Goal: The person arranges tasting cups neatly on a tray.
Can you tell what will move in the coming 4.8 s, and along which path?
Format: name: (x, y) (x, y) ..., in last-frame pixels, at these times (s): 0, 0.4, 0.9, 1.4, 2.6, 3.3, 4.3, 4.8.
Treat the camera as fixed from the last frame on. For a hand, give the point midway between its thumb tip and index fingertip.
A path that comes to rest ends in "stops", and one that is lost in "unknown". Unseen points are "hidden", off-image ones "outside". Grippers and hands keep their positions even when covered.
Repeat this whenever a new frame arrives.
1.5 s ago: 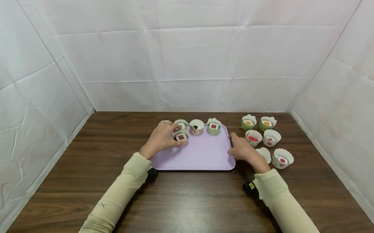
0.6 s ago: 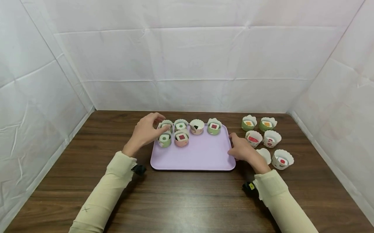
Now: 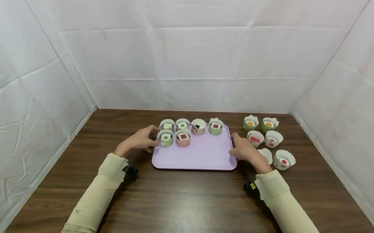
white patterned paper cup with red-dot sushi: (284, 160) (284, 160) (284, 160) (284, 160) (284, 160) (284, 159) (286, 140) (274, 128)
right hand: (231, 143) (229, 143) (233, 134) (251, 132) (282, 156) (282, 157) (282, 138) (271, 126)

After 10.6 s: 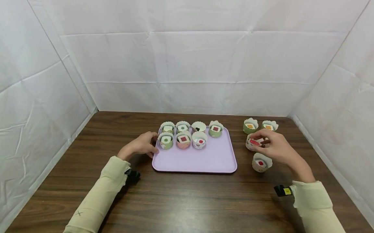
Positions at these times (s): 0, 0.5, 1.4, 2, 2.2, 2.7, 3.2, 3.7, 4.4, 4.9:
beige scalloped paper cup with red-dot sushi: (262, 162) (262, 162) (262, 162) (262, 162) (262, 162) (263, 161) (262, 160) (262, 152) (255, 142) (242, 132)
right hand: (249, 141) (258, 150) (260, 160) (260, 160) (260, 160) (260, 159) (260, 158) (259, 150) (253, 140) (241, 132)

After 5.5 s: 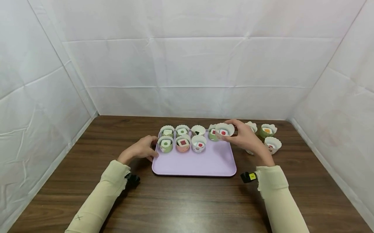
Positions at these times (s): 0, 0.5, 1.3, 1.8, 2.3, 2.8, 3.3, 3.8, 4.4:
beige scalloped paper cup with red-dot sushi: (224, 131) (219, 138) (216, 143) stops
right hand: (224, 130) (219, 136) (216, 139) (216, 140) (218, 140) (231, 132) (258, 130) (269, 137) (268, 141)

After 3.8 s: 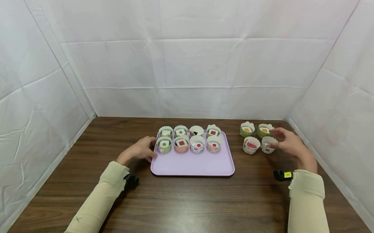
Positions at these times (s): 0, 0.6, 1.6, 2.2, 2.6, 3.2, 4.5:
white fluted paper cup with red print and red-centered sushi: (269, 145) (269, 145) (273, 142) (275, 133) (274, 129) (269, 128) (224, 138)
right hand: (267, 137) (266, 141) (270, 138) (272, 129) (270, 126) (267, 125) (222, 136)

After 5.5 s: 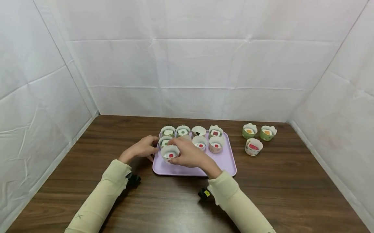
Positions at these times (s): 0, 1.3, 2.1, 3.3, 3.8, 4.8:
right hand: (171, 152) (165, 156) (174, 156) (237, 135) (250, 134) (251, 142)

